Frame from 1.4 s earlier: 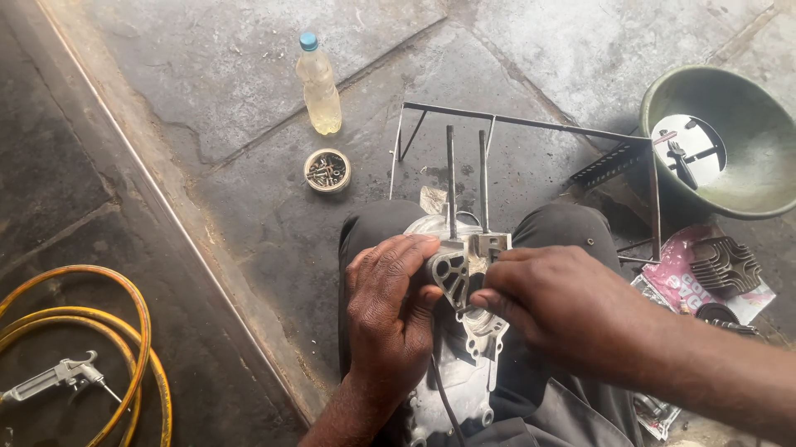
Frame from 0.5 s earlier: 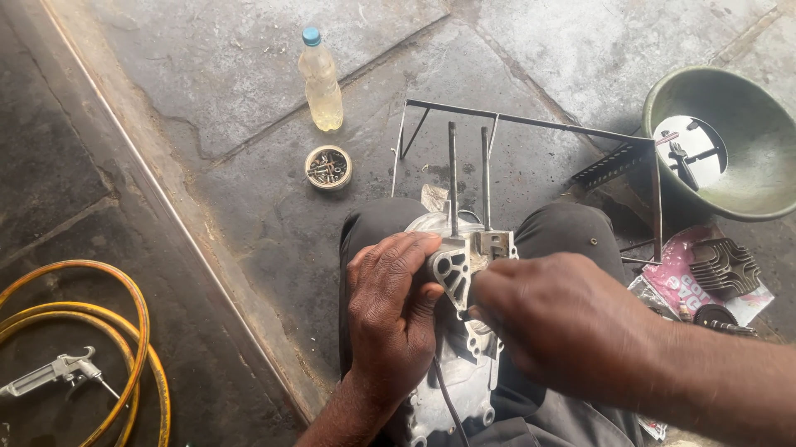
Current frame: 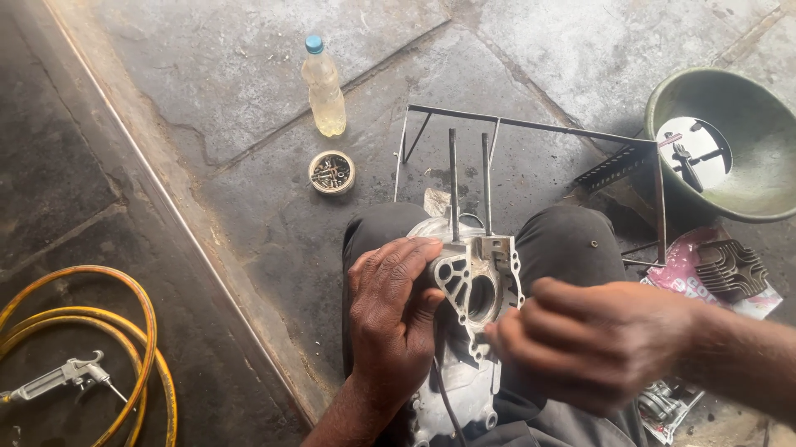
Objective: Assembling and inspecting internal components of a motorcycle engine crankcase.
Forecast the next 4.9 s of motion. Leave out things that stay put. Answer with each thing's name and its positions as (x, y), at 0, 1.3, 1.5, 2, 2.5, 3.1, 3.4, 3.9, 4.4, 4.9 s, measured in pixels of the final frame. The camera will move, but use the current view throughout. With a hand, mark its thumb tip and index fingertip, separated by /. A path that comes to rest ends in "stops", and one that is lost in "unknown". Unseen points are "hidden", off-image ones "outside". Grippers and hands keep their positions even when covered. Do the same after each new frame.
silver crankcase half with two studs: (469, 298) (498, 292) (525, 281) (493, 285) (490, 276) (486, 282) (485, 282) (483, 278) (485, 275) (489, 274)
thin dark scraper blade: (479, 333) (519, 337) (514, 340) (485, 321) (465, 292) (456, 279) (475, 299) (477, 299) (479, 298) (473, 308)
left hand: (443, 287)/(433, 248) (487, 314)/(483, 306) (479, 277)/(473, 285) (428, 244)/(450, 234) (431, 240)/(454, 233) (432, 250)/(450, 240) (452, 257)/(450, 240) (452, 256)/(450, 239) (439, 250)/(446, 237) (447, 249)/(449, 237)
right hand: (513, 347)/(513, 332) (533, 351)/(533, 331) (521, 357)/(519, 319) (485, 340)/(488, 313) (475, 319)/(476, 292) (463, 307)/(465, 284) (481, 313)/(487, 299) (487, 300)/(494, 294) (481, 303)/(488, 296) (477, 321)/(484, 312)

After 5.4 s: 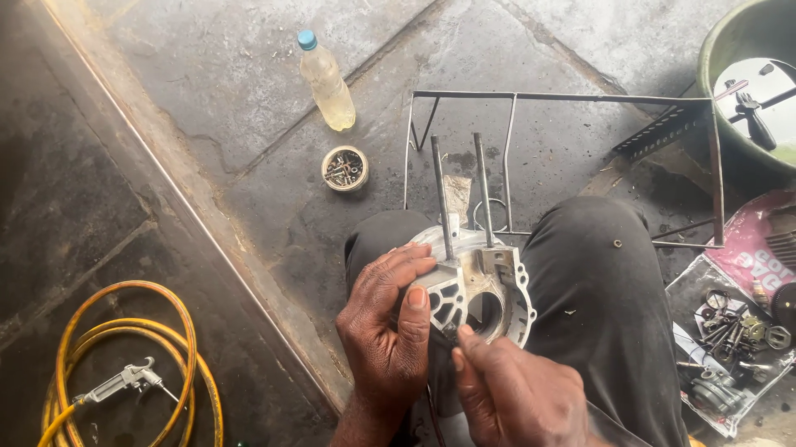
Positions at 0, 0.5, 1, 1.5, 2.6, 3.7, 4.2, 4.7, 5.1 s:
silver crankcase half with two studs: (468, 310) (462, 322) (463, 317) (462, 317) (468, 282) (468, 312) (463, 312) (461, 304) (459, 304)
thin dark scraper blade: (460, 335) (461, 308) (469, 285) (457, 288) hidden (581, 346) (568, 336) (559, 330) (567, 333)
left hand: (418, 285)/(429, 261) (389, 283)/(422, 266) (400, 281)/(428, 267) (397, 276)/(428, 264) (443, 299)/(419, 271) (445, 346)/(375, 297) (388, 324)/(378, 294) stops
right hand: (463, 339)/(471, 329) (477, 328)/(473, 305) (475, 310)/(476, 289) (478, 284)/(460, 274) unknown

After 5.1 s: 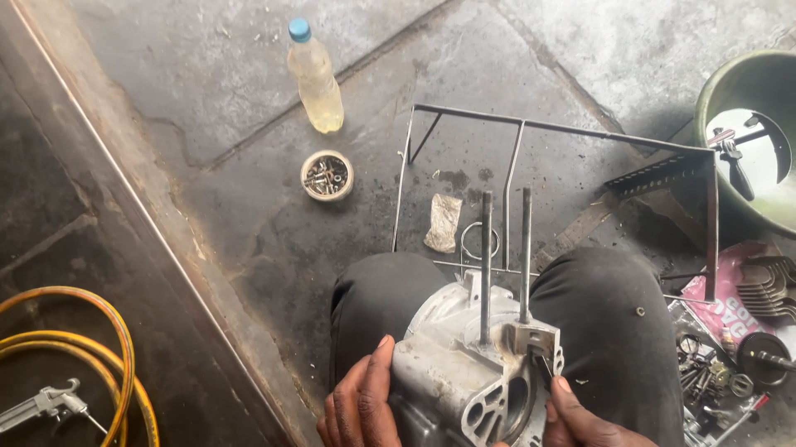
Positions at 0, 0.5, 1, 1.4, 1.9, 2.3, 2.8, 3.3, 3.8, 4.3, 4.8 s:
silver crankcase half with two studs: (473, 370) (476, 372) (466, 393) (463, 393) (485, 390) (495, 385) (541, 371) (565, 373) (555, 366) (545, 361) (537, 355)
thin dark scraper blade: (549, 370) (549, 365) (538, 368) (526, 372) (580, 428) (589, 405) (638, 415) hidden hidden hidden hidden
left hand: (387, 386)/(379, 345) (385, 383)/(384, 346) (375, 398)/(377, 373) (372, 407)/(374, 380) (388, 406)/(387, 372) (404, 386)/(397, 353) (584, 416)/(545, 354) (605, 377)/(588, 280) (592, 370)/(576, 269) (592, 363)/(578, 277) (588, 358)/(573, 283)

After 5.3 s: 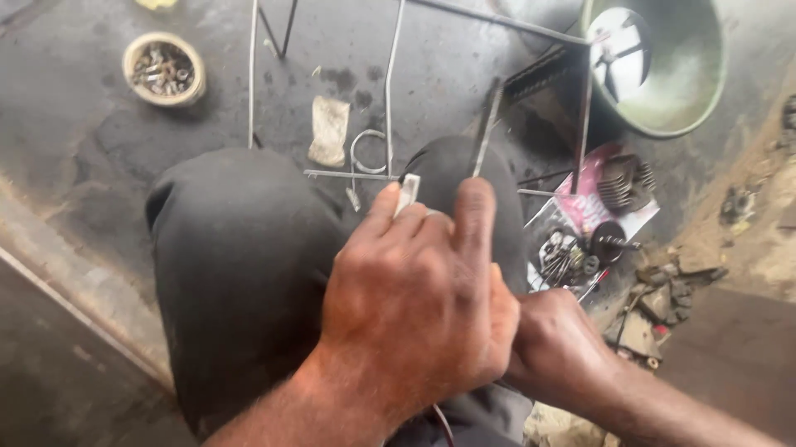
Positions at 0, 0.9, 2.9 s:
silver crankcase half with two studs: (428, 276) (435, 284) (449, 222)
left hand: (483, 276)/(473, 188) (492, 293)/(482, 203) (523, 144)/(477, 84)
right hand: (482, 348)/(501, 344) (487, 333)/(492, 329) unknown

